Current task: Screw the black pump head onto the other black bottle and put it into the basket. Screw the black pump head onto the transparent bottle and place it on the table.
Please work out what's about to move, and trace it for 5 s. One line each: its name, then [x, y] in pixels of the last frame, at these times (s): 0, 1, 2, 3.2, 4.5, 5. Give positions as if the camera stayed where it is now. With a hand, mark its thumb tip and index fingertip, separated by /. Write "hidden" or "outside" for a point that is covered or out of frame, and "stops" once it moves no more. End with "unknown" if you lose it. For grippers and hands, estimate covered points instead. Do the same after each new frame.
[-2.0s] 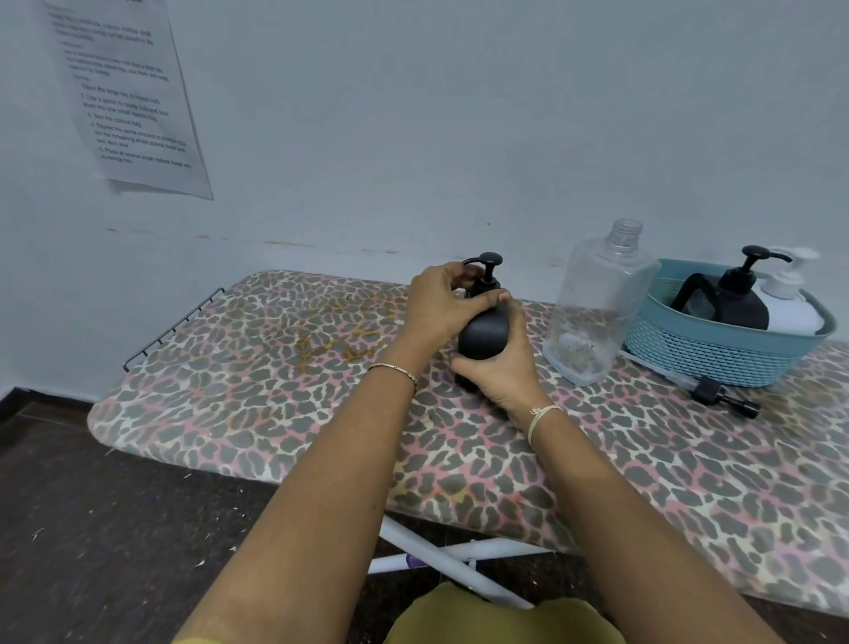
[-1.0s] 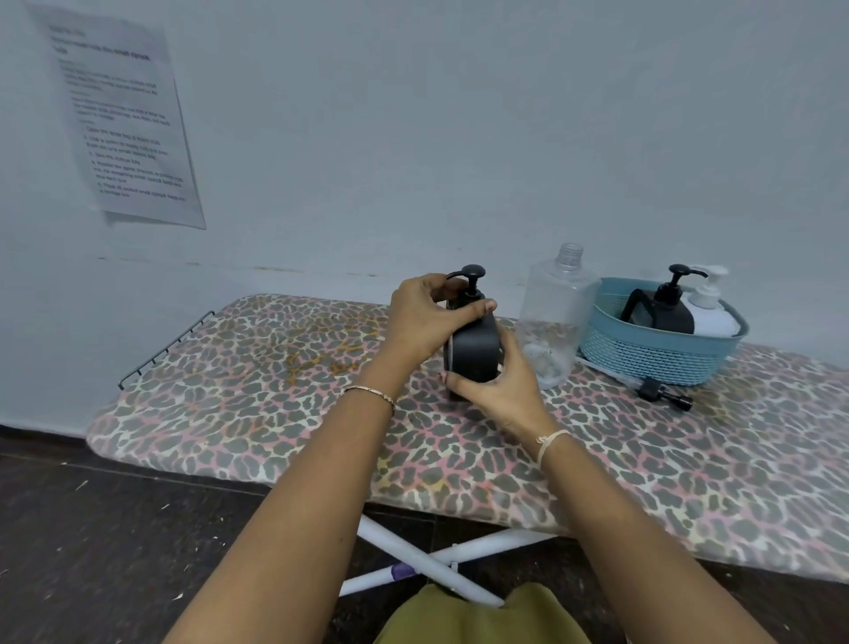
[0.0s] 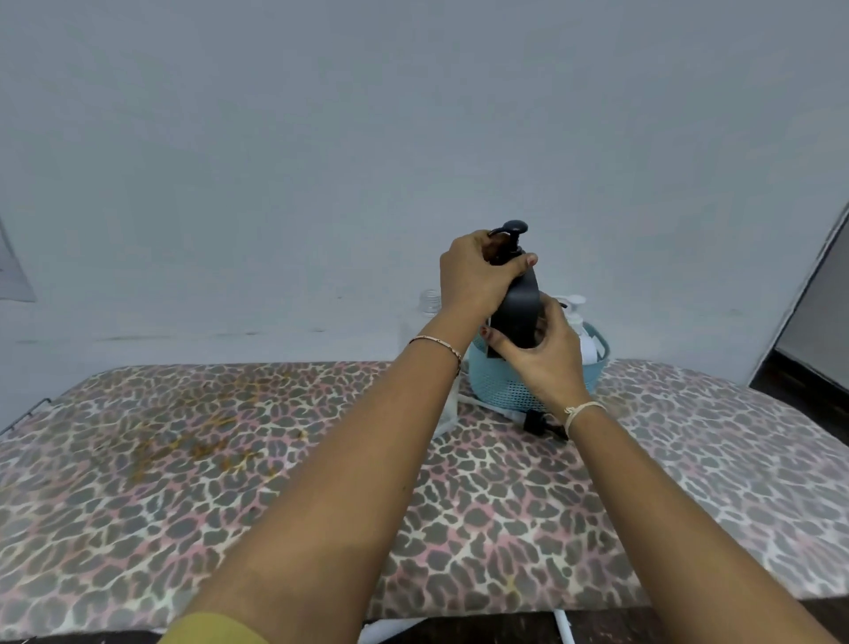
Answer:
black pump bottle: [515, 303] [517, 338] [505, 340] stops
black pump head with tube: [537, 424] [537, 424] [537, 424] [550, 376] [515, 165] [440, 252]
left hand: [532, 256]/[513, 243] [523, 307]/[508, 295] [499, 351]/[492, 298] [461, 443]/[469, 426] [467, 343]/[408, 296] [459, 345]/[414, 301]
right hand: [481, 328]/[518, 294] [498, 347]/[519, 328] [548, 372]/[580, 360] [531, 378]/[549, 372] [488, 159]/[491, 176] [425, 260]/[431, 254]

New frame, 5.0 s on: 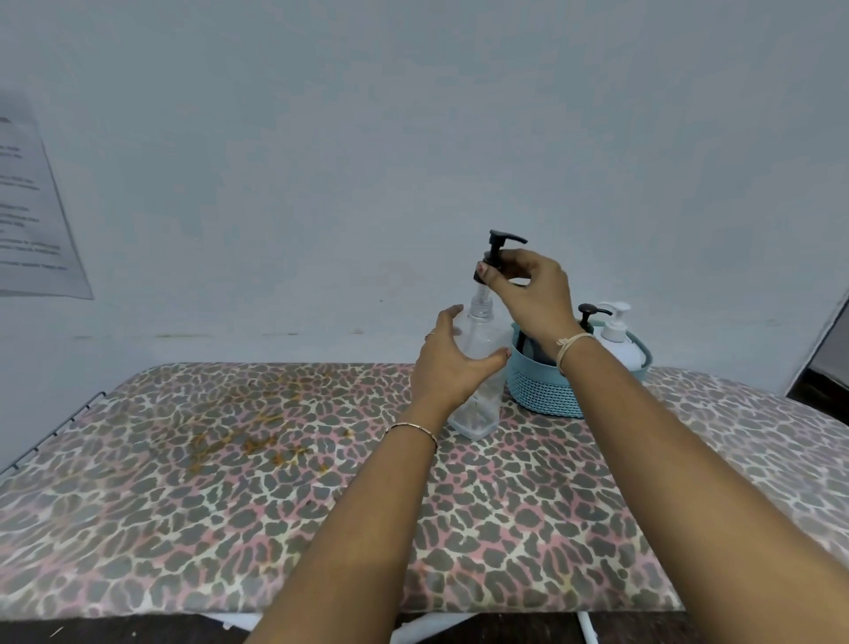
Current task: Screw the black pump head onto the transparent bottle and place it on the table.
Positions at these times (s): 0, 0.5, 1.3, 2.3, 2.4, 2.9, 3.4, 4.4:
black pump head with tube: [494, 258] [485, 285] [482, 285] [480, 285] [479, 286] [476, 286] [479, 289] [482, 294]
left hand: [510, 349]/[463, 305] [512, 347]/[463, 304] [509, 355]/[462, 304] [502, 359]/[465, 308] [499, 363]/[466, 307] [501, 334]/[465, 304] [501, 331]/[470, 306] [506, 337]/[465, 309]
right hand: [480, 266]/[484, 260] [480, 295]/[478, 285] [488, 291]/[480, 282] [489, 293]/[480, 283] [484, 294]/[480, 286] [482, 293]/[475, 284] [476, 300]/[479, 285] [473, 305]/[473, 299]

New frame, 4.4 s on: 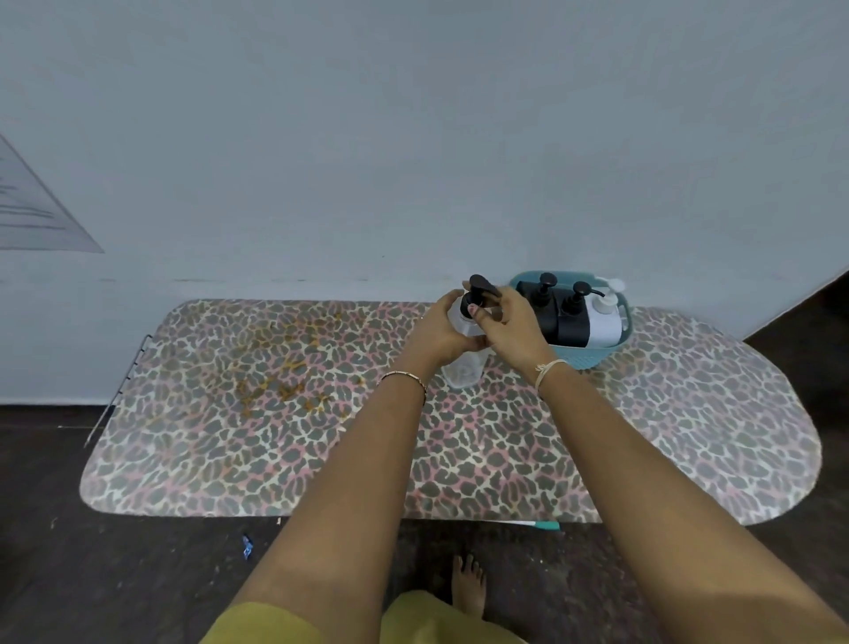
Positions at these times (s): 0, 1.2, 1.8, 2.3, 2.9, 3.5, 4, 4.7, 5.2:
black pump head with tube: [478, 295] [474, 294] [478, 293] [477, 293] [486, 308] [614, 345] [717, 306] [696, 270] [690, 264]
transparent bottle: [466, 348] [459, 344] [458, 344] [459, 346] [474, 353] [593, 390] [686, 349] [677, 306] [670, 302]
left hand: [494, 342]/[462, 293] [486, 341]/[464, 293] [483, 341]/[463, 294] [480, 327]/[463, 294] [493, 362]/[473, 304] [611, 412]/[590, 333] [534, 330]/[512, 306] [523, 329]/[505, 306] [526, 331]/[505, 309]
right hand: [468, 306]/[470, 290] [468, 306]/[473, 295] [471, 302]/[486, 301] [475, 299]/[490, 302] [479, 375]/[500, 316] [564, 389]/[609, 372] [658, 347]/[708, 335] [649, 296]/[682, 293] [645, 298]/[683, 294]

